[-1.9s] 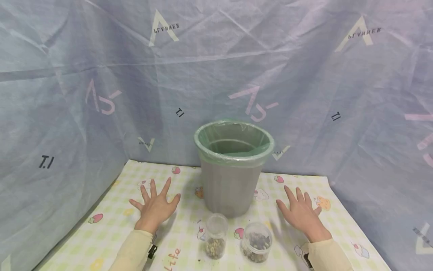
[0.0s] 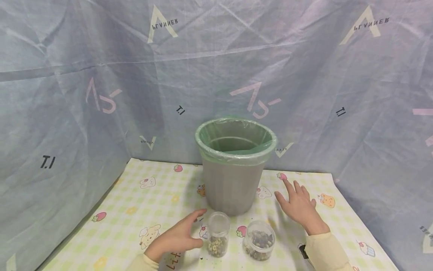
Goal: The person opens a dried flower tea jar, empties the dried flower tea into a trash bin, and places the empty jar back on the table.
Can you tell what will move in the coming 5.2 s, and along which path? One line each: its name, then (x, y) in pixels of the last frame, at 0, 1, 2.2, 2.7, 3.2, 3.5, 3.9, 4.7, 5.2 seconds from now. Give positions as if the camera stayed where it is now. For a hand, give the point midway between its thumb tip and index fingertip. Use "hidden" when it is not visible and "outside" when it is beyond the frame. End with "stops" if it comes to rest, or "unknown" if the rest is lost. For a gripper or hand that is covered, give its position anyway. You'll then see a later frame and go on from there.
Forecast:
tall clear jar of dried flower tea: (217, 237) (217, 236) (219, 228) (220, 210) (225, 199) (226, 192) (229, 189) (234, 192) (237, 199)
clear plastic screw lid: (219, 221) (218, 222) (221, 216) (226, 201) (233, 190) (236, 183) (240, 180) (246, 183) (252, 190)
left hand: (206, 225) (225, 238) (227, 231) (228, 216) (230, 206) (231, 200) (231, 198) (233, 203) (236, 207)
right hand: (280, 184) (280, 187) (281, 183) (281, 176) (281, 170) (281, 167) (282, 166) (265, 180) (252, 184)

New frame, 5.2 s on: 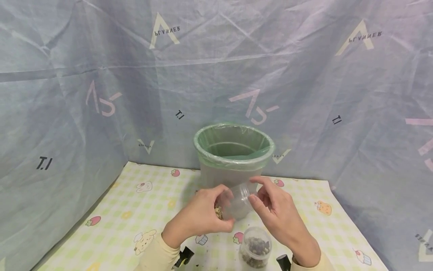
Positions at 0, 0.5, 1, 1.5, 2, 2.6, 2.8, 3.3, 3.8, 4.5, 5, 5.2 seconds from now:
clear plastic screw lid: (250, 195) (253, 200) (252, 201) (251, 202) (250, 200) (249, 201) (249, 201) (248, 200) (247, 201) stops
left hand: (234, 212) (235, 214) (235, 215) (234, 217) (232, 217) (232, 221) (232, 220) (229, 220) stops
right hand: (250, 189) (250, 193) (251, 194) (248, 197) (247, 198) (244, 199) (244, 199) (242, 199) (242, 200) (243, 206) stops

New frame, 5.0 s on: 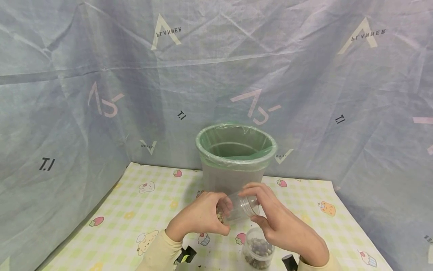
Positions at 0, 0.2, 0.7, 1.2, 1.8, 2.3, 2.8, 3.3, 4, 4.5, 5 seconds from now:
right hand: (247, 208) (248, 208) (247, 198) (248, 190) (251, 195) (250, 196) (249, 197) stops

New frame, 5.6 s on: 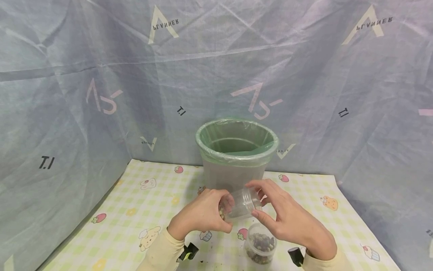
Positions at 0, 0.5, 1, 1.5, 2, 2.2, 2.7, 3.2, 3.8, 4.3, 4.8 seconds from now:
right hand: (249, 199) (251, 203) (254, 206) (255, 208) (248, 200) (248, 195) (247, 190) (247, 191) (249, 195) stops

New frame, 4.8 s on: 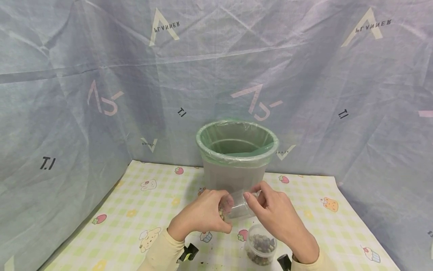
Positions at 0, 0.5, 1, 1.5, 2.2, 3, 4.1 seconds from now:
right hand: (248, 196) (246, 195) (245, 196) (246, 198) (247, 200) (250, 202) (252, 204)

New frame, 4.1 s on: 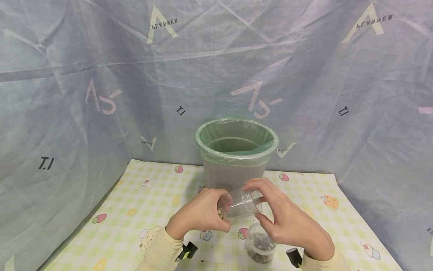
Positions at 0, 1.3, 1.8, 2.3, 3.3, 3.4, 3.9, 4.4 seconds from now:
right hand: (252, 203) (254, 201) (248, 185) (244, 192) (244, 194) (244, 194) (247, 192) (249, 190)

